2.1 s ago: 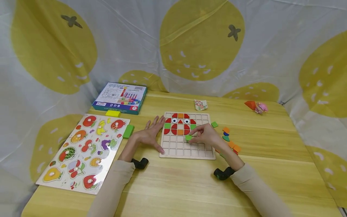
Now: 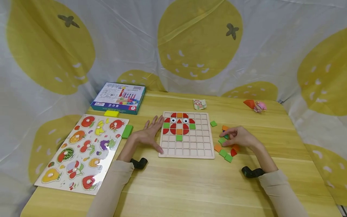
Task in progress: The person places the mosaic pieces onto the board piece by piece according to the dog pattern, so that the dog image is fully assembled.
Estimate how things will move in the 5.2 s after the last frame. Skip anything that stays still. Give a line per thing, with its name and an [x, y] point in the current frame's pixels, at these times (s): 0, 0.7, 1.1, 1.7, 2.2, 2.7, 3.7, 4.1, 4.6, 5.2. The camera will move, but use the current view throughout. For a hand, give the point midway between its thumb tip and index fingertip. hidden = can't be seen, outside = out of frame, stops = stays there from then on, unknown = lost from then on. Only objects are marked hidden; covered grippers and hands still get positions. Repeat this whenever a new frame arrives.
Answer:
green square tile: [222, 141] [188, 142] [180, 145] stops
green square tile: [223, 153] [223, 153] [223, 153] [223, 153] [223, 152] [224, 148] [181, 152] stops
right hand: [219, 141] [186, 144] [177, 146] [178, 145] [220, 150] [221, 150] [179, 154] [179, 153] [184, 149] [226, 134]

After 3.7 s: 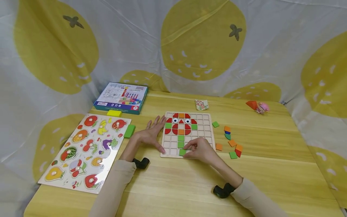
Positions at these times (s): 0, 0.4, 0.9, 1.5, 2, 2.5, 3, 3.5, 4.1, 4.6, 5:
orange square tile: [227, 128] [227, 128] [227, 128] [227, 128] [228, 127] [229, 125] [190, 138] stops
orange square tile: [239, 148] [239, 148] [239, 148] [239, 148] [239, 148] [239, 148] [239, 148] [239, 148] [239, 148] [239, 144] [241, 140]
right hand: [180, 154] [180, 153] [185, 149] [228, 135] [227, 126] [226, 126] [189, 139] [186, 140] [238, 148] [237, 143] [240, 140]

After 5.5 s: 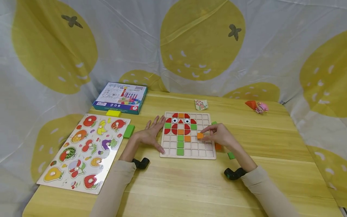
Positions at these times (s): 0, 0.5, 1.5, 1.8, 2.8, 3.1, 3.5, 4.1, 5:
orange square tile: [200, 136] [194, 139] stops
orange square tile: [219, 147] [219, 147] [219, 146] [199, 145] [188, 145] stops
orange square tile: [231, 143] [231, 143] [231, 143] [231, 143] [231, 143] [231, 143] [231, 142] [232, 140] [196, 145]
right hand: [200, 137] [191, 140] [218, 147] [198, 146] [186, 147] [194, 140] [229, 140] [230, 142] [194, 146]

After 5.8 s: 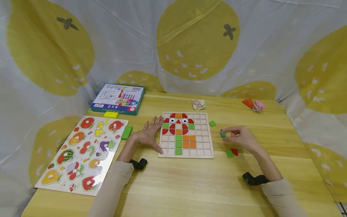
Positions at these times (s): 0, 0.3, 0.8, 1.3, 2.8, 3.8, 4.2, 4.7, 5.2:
red quarter-circle tile: [235, 152] [234, 152] [229, 143] [194, 133] stops
right hand: [219, 138] [233, 153] [227, 144] [192, 134] [224, 136] [215, 126] [214, 127] [219, 134] [218, 136]

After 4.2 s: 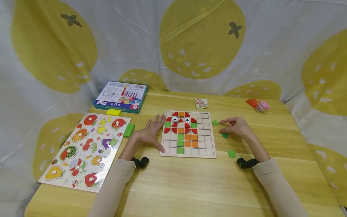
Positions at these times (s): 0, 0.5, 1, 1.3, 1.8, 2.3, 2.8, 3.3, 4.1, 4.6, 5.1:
teal quarter-circle tile: [225, 135] [223, 133] [223, 135] [222, 134] [209, 134] [201, 138] stops
small dark blue tile: [227, 131] [227, 131] [227, 131] [227, 131] [227, 131] [227, 131] [226, 130] [226, 128] [208, 139] stops
right hand: [217, 127] [221, 134] [221, 136] [219, 135] [206, 135] [198, 139] [204, 136] [224, 130] [205, 140] [211, 124] [214, 125]

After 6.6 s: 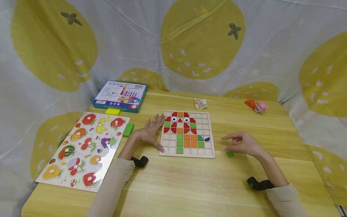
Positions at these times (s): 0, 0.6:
right hand: [220, 146] [227, 155]

